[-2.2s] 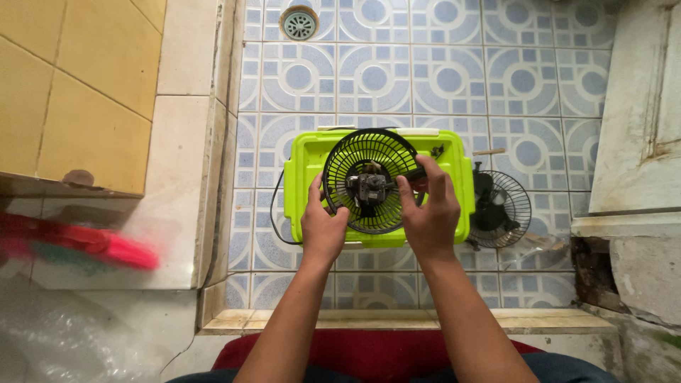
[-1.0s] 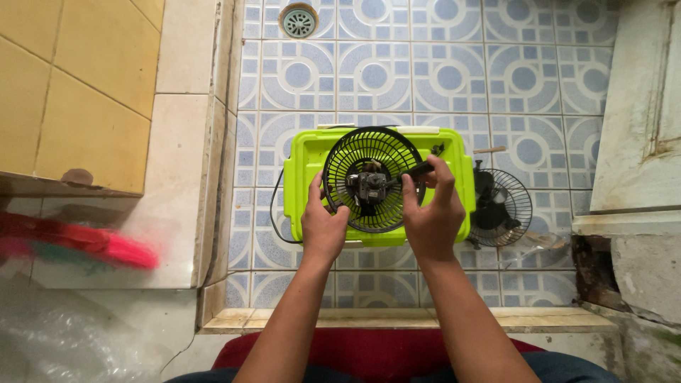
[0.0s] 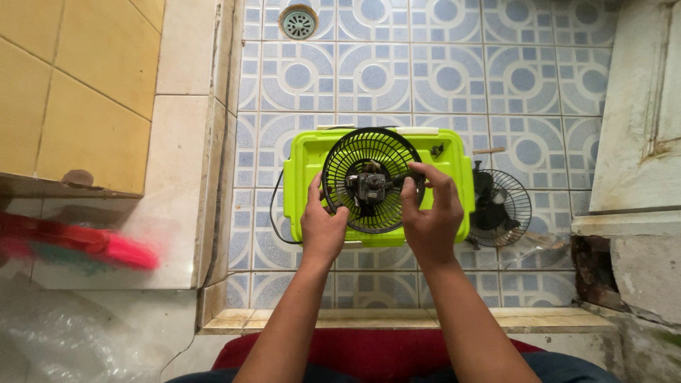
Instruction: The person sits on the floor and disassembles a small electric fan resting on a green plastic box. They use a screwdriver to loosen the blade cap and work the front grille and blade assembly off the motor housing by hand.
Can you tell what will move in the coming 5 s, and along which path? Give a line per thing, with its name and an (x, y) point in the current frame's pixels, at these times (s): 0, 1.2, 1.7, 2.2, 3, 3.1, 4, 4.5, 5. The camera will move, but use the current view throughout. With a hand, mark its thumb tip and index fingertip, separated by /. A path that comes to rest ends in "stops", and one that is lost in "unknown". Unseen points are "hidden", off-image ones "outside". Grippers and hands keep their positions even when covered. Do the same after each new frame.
right hand: (408, 179)/(416, 167) (408, 176)/(427, 166) (416, 175)/(430, 165) (413, 174)/(425, 161) (418, 175)/(430, 151) (411, 176)/(425, 151) (402, 180)/(409, 169) (404, 180)/(410, 166) (391, 184)/(393, 175)

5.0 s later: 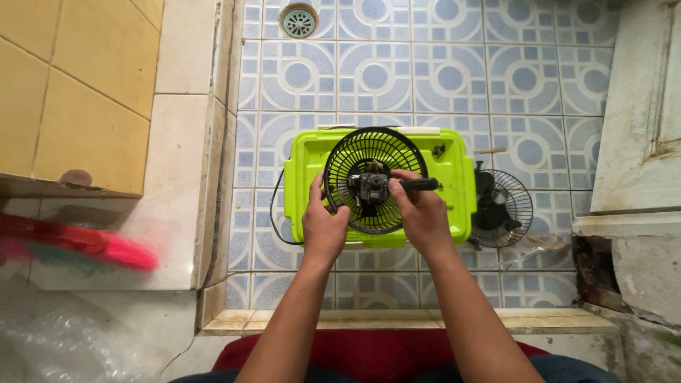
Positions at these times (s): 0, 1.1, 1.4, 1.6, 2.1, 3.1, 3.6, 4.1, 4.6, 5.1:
black-handled screwdriver: (411, 185) (416, 187) (431, 182) (443, 178) (429, 179) (442, 178) (429, 182) (420, 184) (413, 190) (420, 183)
left hand: (343, 207)/(322, 171) (343, 206)/(322, 171) (344, 205)/(321, 173) (341, 202)/(315, 175) (365, 197)/(362, 186) (334, 188)/(311, 166) (332, 200)/(321, 176) stops
right hand: (392, 185)/(394, 175) (394, 185)/(394, 185) (409, 175)/(404, 176) (418, 172)/(413, 171) (407, 179)/(399, 180) (418, 173)/(412, 173) (407, 179)/(402, 180) (400, 181)/(398, 183) (393, 189)/(393, 184) (414, 177)/(420, 154)

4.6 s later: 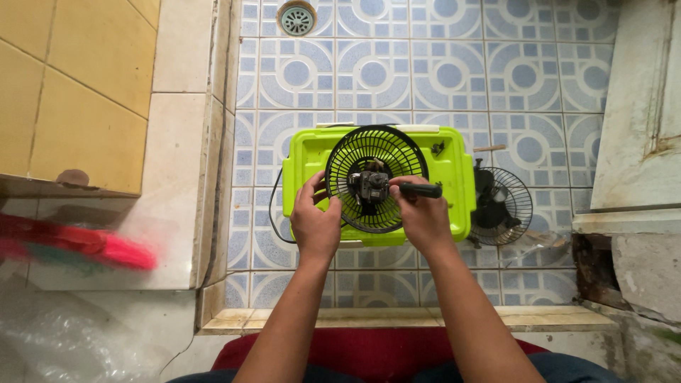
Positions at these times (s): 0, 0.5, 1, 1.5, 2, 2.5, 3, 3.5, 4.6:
black-handled screwdriver: (412, 188) (418, 181) (410, 181) (410, 177) (409, 178) (411, 173) stops
right hand: (392, 187)/(392, 182) (413, 174)/(419, 152) (413, 177)/(428, 145) (414, 174)/(426, 159) (414, 174)/(428, 164) (412, 174)/(428, 161) (409, 175)/(431, 161) (408, 175)/(431, 166) (409, 176)/(425, 160)

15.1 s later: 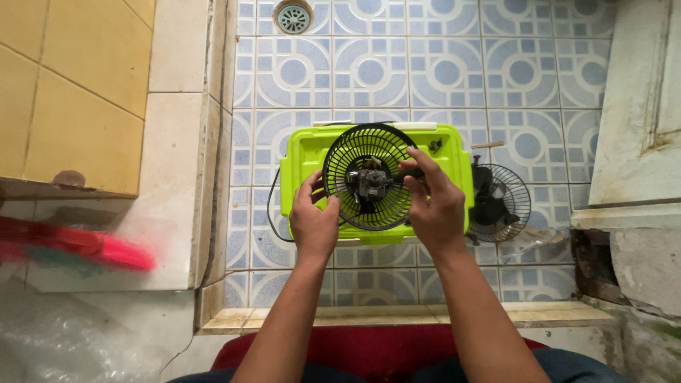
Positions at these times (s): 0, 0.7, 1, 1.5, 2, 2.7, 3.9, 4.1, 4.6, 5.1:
black fan with rear grille and exposed motor: (371, 179) (371, 178) (374, 178) (356, 160) (356, 157) (358, 156) (363, 158) (363, 157) (357, 164) (365, 167)
black-handled screwdriver: (406, 174) (409, 172) (416, 172) (404, 172) (398, 179) (397, 182) (400, 188) (400, 185) (446, 168) (466, 166)
right hand: (406, 176)/(411, 148) (411, 174)/(416, 149) (410, 169)/(423, 163) (404, 174)/(414, 164) (393, 187)/(399, 173) (392, 186)/(399, 173) (414, 183)/(400, 194) (410, 177)/(404, 196) (448, 165)/(443, 155) (462, 162)/(454, 162)

